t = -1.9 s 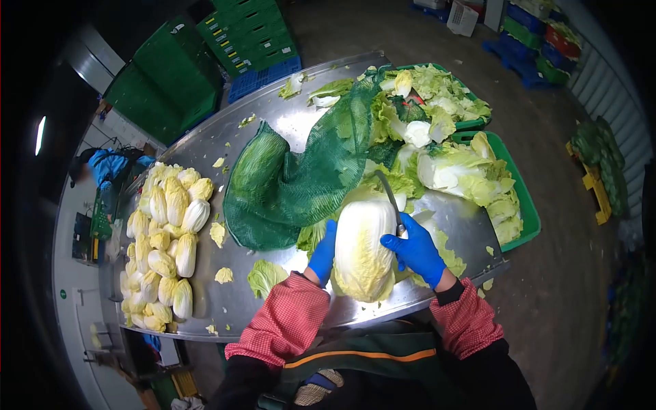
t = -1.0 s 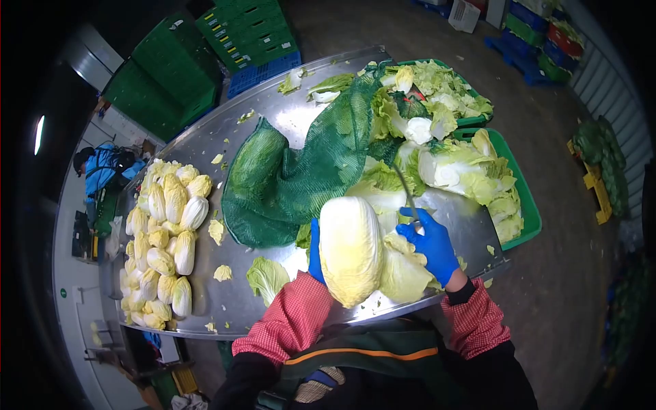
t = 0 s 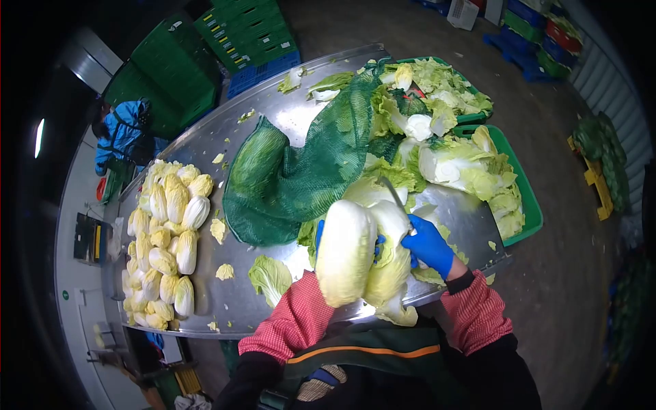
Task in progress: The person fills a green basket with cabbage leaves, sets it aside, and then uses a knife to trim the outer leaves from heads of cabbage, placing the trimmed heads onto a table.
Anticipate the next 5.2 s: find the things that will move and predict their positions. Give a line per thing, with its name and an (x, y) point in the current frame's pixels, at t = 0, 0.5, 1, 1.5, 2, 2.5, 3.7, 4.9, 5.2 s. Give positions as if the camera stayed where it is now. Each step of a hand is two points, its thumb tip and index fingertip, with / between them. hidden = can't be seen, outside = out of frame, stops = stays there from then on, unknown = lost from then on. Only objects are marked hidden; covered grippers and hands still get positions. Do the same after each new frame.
pale yellow napa cabbage: (344, 252) (361, 243) (353, 241) (364, 245) (367, 235) (369, 248) (364, 239) (368, 228) (365, 237)
knife: (399, 203) (382, 206) (387, 207) (390, 201) (401, 198) (411, 196) hidden (400, 192) (388, 198)
left hand: (339, 232)/(357, 222) (351, 229)/(345, 208) (345, 209)/(373, 202) (332, 224)/(360, 223) (346, 218)/(367, 212) (346, 224)/(373, 226) (340, 217)/(366, 217) (341, 203)/(365, 200) (345, 220)/(362, 214)
right hand: (401, 240)/(395, 219) (380, 248)/(387, 216) (383, 239)/(387, 217) (391, 243)/(390, 215) (379, 243)/(398, 206) (408, 234)/(407, 210) (394, 230)/(407, 209) (391, 230)/(395, 206) (389, 237)/(392, 212)

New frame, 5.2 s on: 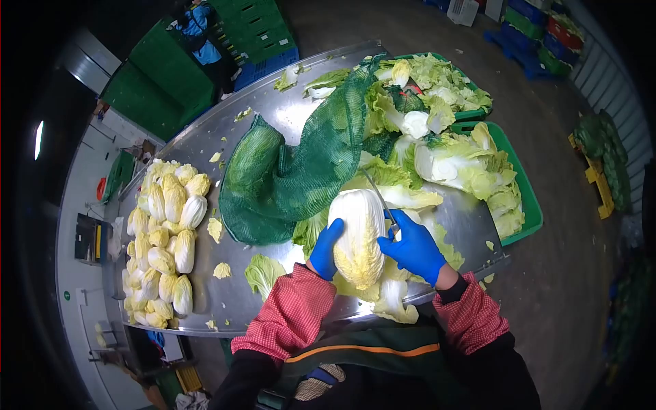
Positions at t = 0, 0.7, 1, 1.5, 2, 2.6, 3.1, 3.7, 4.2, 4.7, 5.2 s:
pale yellow napa cabbage: (358, 238) (361, 229) (355, 234) (367, 241) (335, 237) (263, 247) (170, 255) (132, 236) hidden hidden hidden
knife: (380, 199) (388, 195) (376, 202) (394, 195) (383, 182) (270, 210) (201, 236) (235, 254) hidden hidden hidden
loose green cabbage leaf: (264, 275) (264, 275) (264, 275) (264, 275) (264, 275) (264, 275) (264, 275) (264, 275) (283, 273) hidden hidden
bunch of pale cabbage leaves: (394, 244) (394, 244) (394, 244) (394, 244) (394, 244) (394, 244) (394, 244) (394, 244) (394, 244) (424, 208) (491, 157)
left hand: (337, 220)/(356, 214) (322, 201)/(358, 196) (337, 216)/(359, 210) (344, 212)/(372, 214) (312, 206)/(362, 203) (231, 240)/(251, 222) (164, 258)/(170, 248) (126, 239)/(134, 236) (271, 262)/(263, 253) (404, 203)/(381, 198) (378, 163)/(378, 170)
right hand: (381, 239)/(385, 213) (383, 228)/(385, 206) (374, 242)/(380, 216) (395, 238)/(395, 216) (383, 216)/(382, 202) (271, 238)/(276, 230) (208, 255)/(209, 247) (240, 272)/(243, 266) (280, 314)/(276, 290) (385, 259)/(386, 246) (493, 177)/(493, 171)

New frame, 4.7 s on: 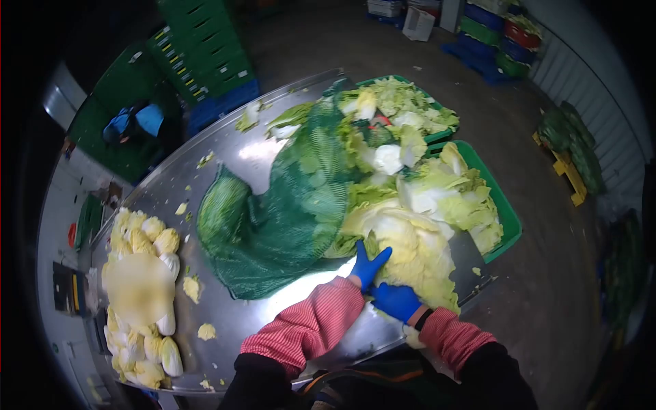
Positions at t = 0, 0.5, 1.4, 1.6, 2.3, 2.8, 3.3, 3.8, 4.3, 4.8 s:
large green-yellow napa cabbage: (222, 210) (222, 210) hidden hidden (275, 271) (317, 245) (323, 244) (357, 286) (354, 273) (353, 267)
knife: hidden hidden (342, 252) (344, 250) (375, 238) (365, 246) (379, 239) (393, 232) (399, 261) (394, 257)
green mesh sack: (282, 215) (282, 215) (260, 203) (268, 201) (195, 199) (255, 239) (257, 247) stops
bunch of pale cabbage leaves: (408, 249) (469, 183) hidden hidden hidden hidden hidden hidden hidden hidden
left hand: (389, 249)/(362, 243) (358, 212)/(357, 217) (195, 177)/(176, 178) (224, 183)/(208, 179) (79, 166)/(87, 158) (220, 258)/(202, 233) (292, 214)/(290, 213) (336, 307)/(302, 288) (353, 284)/(336, 246) (351, 275)/(333, 246)
right hand: (375, 304)/(373, 292) (472, 203)/(471, 197) (343, 268)/(338, 261) (345, 265)/(340, 260) (372, 260)/(365, 260) (366, 272)/(361, 265) (354, 257)/(359, 246) (382, 250)/(388, 243) (404, 275)/(399, 271) (392, 258)/(392, 256)

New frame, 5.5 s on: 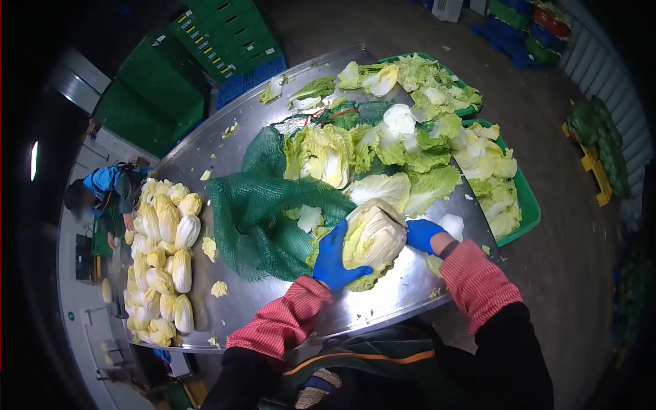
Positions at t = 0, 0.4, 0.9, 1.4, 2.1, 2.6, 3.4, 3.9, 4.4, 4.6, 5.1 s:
large green-yellow napa cabbage: (369, 242) (369, 238) (364, 239) (353, 233) (355, 228) (347, 226) (327, 241) (338, 262) (342, 262) (335, 262) (320, 256)
knife: (394, 218) (396, 202) (401, 219) (380, 195) (377, 194) (392, 198) (405, 195) (367, 237) (371, 241) (373, 243) (378, 247)
cabbage stem end: (391, 212) (391, 212) (346, 207) (295, 215) hidden hidden hidden hidden hidden hidden hidden
left hand: (371, 271)/(342, 223) (379, 255)/(355, 213) (333, 229)/(329, 197) (299, 227)/(287, 206) (346, 221)/(335, 199) (334, 211)/(326, 195) (318, 240)/(317, 208) (345, 272)/(323, 234) (348, 271)/(325, 234) (334, 264)/(324, 233) (289, 250)/(315, 237)
right hand: (406, 235)/(409, 234) (403, 226)/(408, 222) (402, 244)/(407, 240) (376, 226)/(391, 210) (374, 222)/(385, 203) (388, 227)/(394, 214) (408, 221)/(413, 208) (383, 257)/(387, 255) (381, 248)/(380, 247) (380, 251)/(382, 248) (379, 251)/(380, 240)

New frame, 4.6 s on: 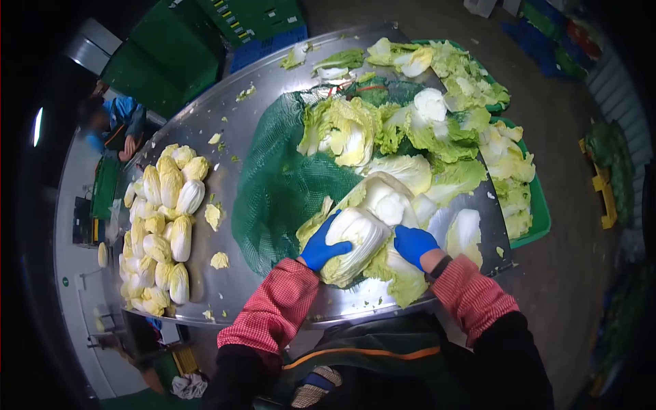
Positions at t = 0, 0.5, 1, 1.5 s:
large green-yellow napa cabbage: (352, 245) (339, 238) (351, 244) (357, 249)
knife: (396, 230) (401, 236) (379, 196) (391, 196)
left hand: (352, 248)/(342, 213) (306, 229)/(335, 216) (336, 239)/(331, 203) (323, 227)/(343, 215)
right hand: (398, 239)/(400, 236) (402, 241)/(405, 228) (375, 244)/(384, 210) (397, 241)/(399, 215)

